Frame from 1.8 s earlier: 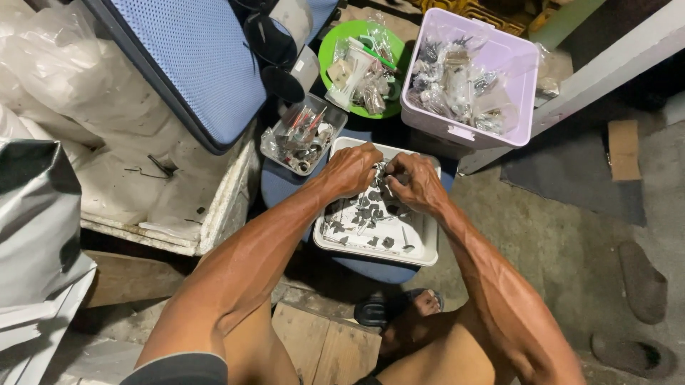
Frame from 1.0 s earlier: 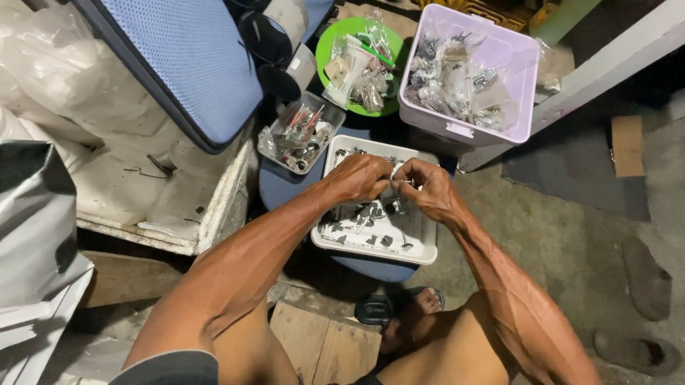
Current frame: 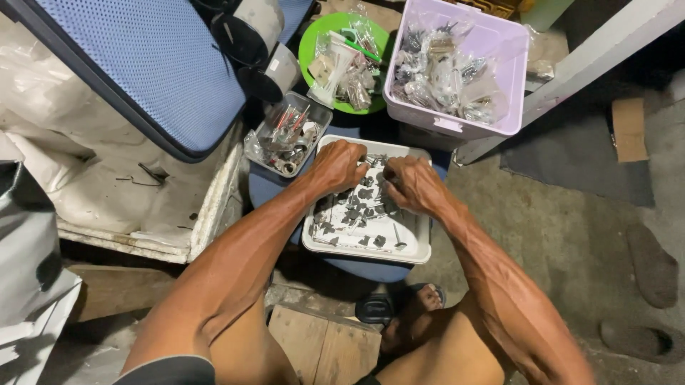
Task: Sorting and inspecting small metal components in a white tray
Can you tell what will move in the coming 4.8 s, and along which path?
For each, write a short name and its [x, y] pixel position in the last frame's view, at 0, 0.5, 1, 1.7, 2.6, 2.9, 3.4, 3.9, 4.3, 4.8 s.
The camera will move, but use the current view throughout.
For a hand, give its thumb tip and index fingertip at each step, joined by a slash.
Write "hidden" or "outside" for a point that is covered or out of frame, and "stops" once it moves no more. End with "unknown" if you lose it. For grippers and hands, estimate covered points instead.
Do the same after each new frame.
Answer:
thin metal pin with dark head: [389, 172] [387, 164] [391, 173] [393, 178] [393, 192] [393, 186] [402, 154] [404, 161] [398, 165] [382, 162]
left hand: [363, 169]/[358, 169] [372, 174]/[374, 181] [376, 179]/[375, 187] [382, 185]/[377, 181] [375, 168]/[369, 164] [374, 167]/[372, 166] [394, 157]/[397, 154] [400, 170]/[401, 161] [397, 161]/[394, 157] [374, 160]/[362, 160]
right hand: [386, 186]/[388, 179] [398, 167]/[396, 158] [397, 178]/[392, 170] [401, 180]/[400, 173] [397, 195]/[398, 198] [398, 186]/[397, 186] [412, 160]/[411, 156] [406, 165]/[405, 167] [394, 175]/[397, 157] [406, 179]/[403, 166]

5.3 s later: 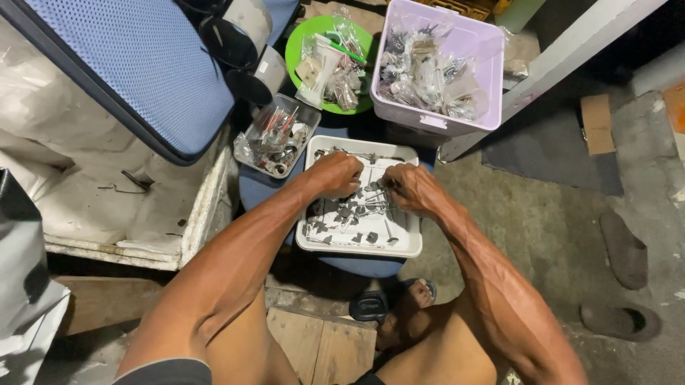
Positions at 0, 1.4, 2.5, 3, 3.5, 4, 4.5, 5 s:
left hand: [352, 189]/[348, 189] [368, 180]/[370, 182] [376, 164]/[376, 167] [380, 166]/[383, 168] [385, 169]/[387, 168] [354, 175]/[357, 178] [361, 181]/[361, 182] [376, 174]/[377, 180]
right hand: [390, 193]/[385, 186] [399, 187]/[406, 186] [391, 188]/[399, 191] [393, 176]/[397, 188] [390, 176]/[400, 163] [389, 194]/[385, 186] [394, 211]/[392, 204] [387, 184]/[384, 174]

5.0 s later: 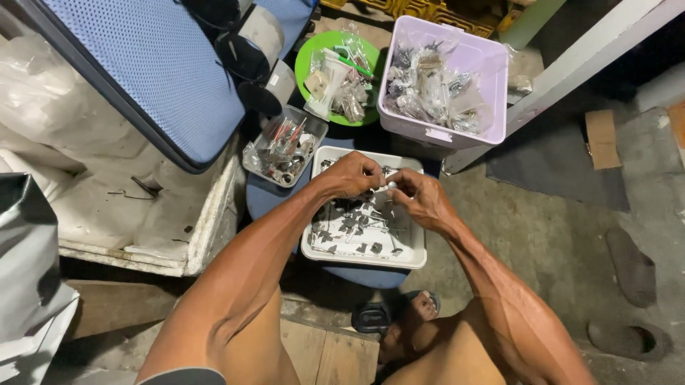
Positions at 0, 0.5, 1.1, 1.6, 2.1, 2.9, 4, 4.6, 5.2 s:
thin metal pin with dark head: [386, 186] [401, 190] [392, 190] [386, 190] [387, 193] [377, 198] [383, 185] hidden hidden
left hand: [380, 184]/[380, 190] [354, 185]/[355, 186] [354, 195]/[354, 196] [355, 194]/[355, 190] [350, 194]/[352, 194] [364, 196]/[368, 188] [376, 187]/[381, 188] [353, 207]/[357, 205] [356, 207]/[356, 200]
right hand: [391, 194]/[388, 184] [404, 198]/[400, 188] [400, 198]/[395, 190] [394, 200]/[388, 193] [394, 201]/[389, 194] [385, 206]/[379, 200] [387, 197]/[382, 178] [391, 205]/[388, 202] [388, 218]/[383, 207]

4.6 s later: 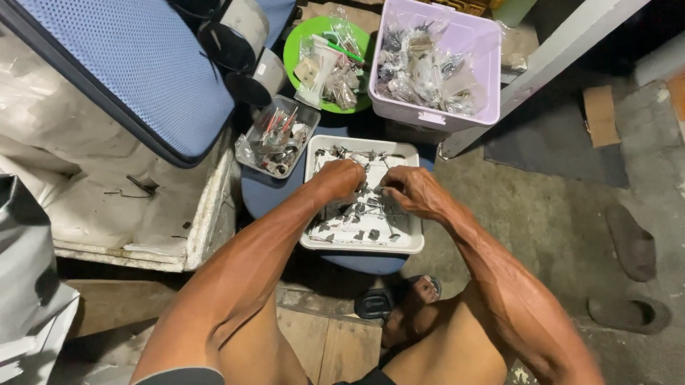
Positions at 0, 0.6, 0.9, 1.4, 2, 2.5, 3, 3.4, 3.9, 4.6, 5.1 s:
left hand: [349, 196]/[353, 194] [352, 196]/[352, 189] [356, 186]/[353, 185] [356, 174]/[361, 174] [360, 172]/[365, 173] [361, 174]/[366, 173] [364, 171]/[368, 173] [367, 163]/[370, 161] [378, 172]/[385, 173] [333, 176]/[332, 175] [339, 176]/[338, 173]
right hand: [386, 192]/[383, 189] [384, 205]/[379, 195] [388, 200]/[385, 196] [387, 205]/[389, 197] [391, 185]/[392, 180] [384, 183]/[385, 180] [385, 182]/[387, 181] [389, 182]/[390, 177] [386, 178]/[387, 172] [392, 209]/[387, 207] [389, 199]/[386, 196]

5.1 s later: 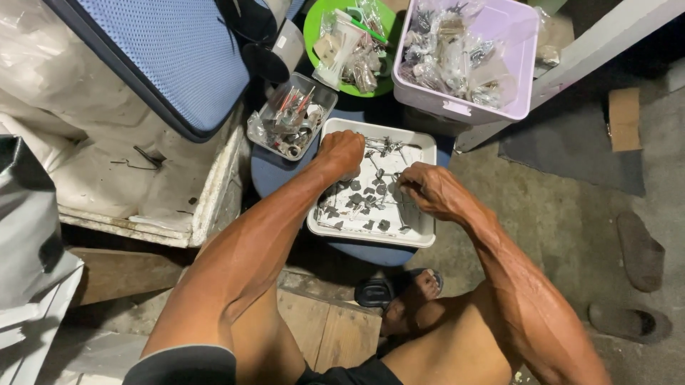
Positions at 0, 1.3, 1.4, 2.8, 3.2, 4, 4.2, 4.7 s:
thin metal pin with dark head: hidden [399, 165] [396, 170] [393, 170] [405, 169] [407, 168] [425, 170] hidden
left hand: [352, 163]/[351, 160] [352, 187]/[354, 184] [349, 186]/[351, 182] [375, 165]/[380, 165] [387, 169]/[392, 167] [404, 170]/[409, 168] [387, 147]/[392, 146] [352, 158]/[356, 158]
right hand: [404, 192]/[402, 189] [407, 173]/[402, 172] [404, 178]/[399, 178] [405, 178]/[403, 171] [417, 169]/[415, 164] [414, 174]/[416, 171] [417, 175]/[420, 159] [411, 183]/[410, 177]

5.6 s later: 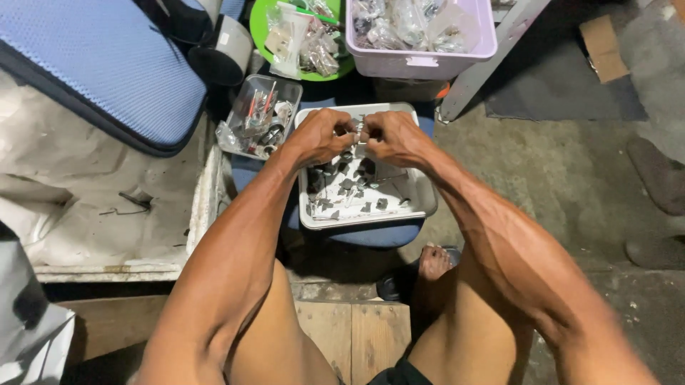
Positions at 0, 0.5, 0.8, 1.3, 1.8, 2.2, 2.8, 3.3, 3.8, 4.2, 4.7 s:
left hand: [360, 140]/[358, 137] [339, 121]/[345, 119] [327, 141]/[328, 144] [366, 136]/[367, 135] [363, 115]/[370, 112] [315, 138]/[321, 137] [329, 136]/[330, 133] [335, 156]/[331, 152] [344, 166]/[342, 163] [349, 154]/[348, 154] [355, 151]/[357, 152]
right hand: [370, 145]/[371, 145] [376, 142]/[375, 141] [388, 144]/[385, 142] [386, 134]/[378, 124] [387, 127]/[387, 115] [388, 148]/[386, 139] [371, 162]/[361, 153] [382, 162]/[373, 153] [407, 177]/[401, 174] [410, 175]/[406, 172] [396, 162]/[389, 161]

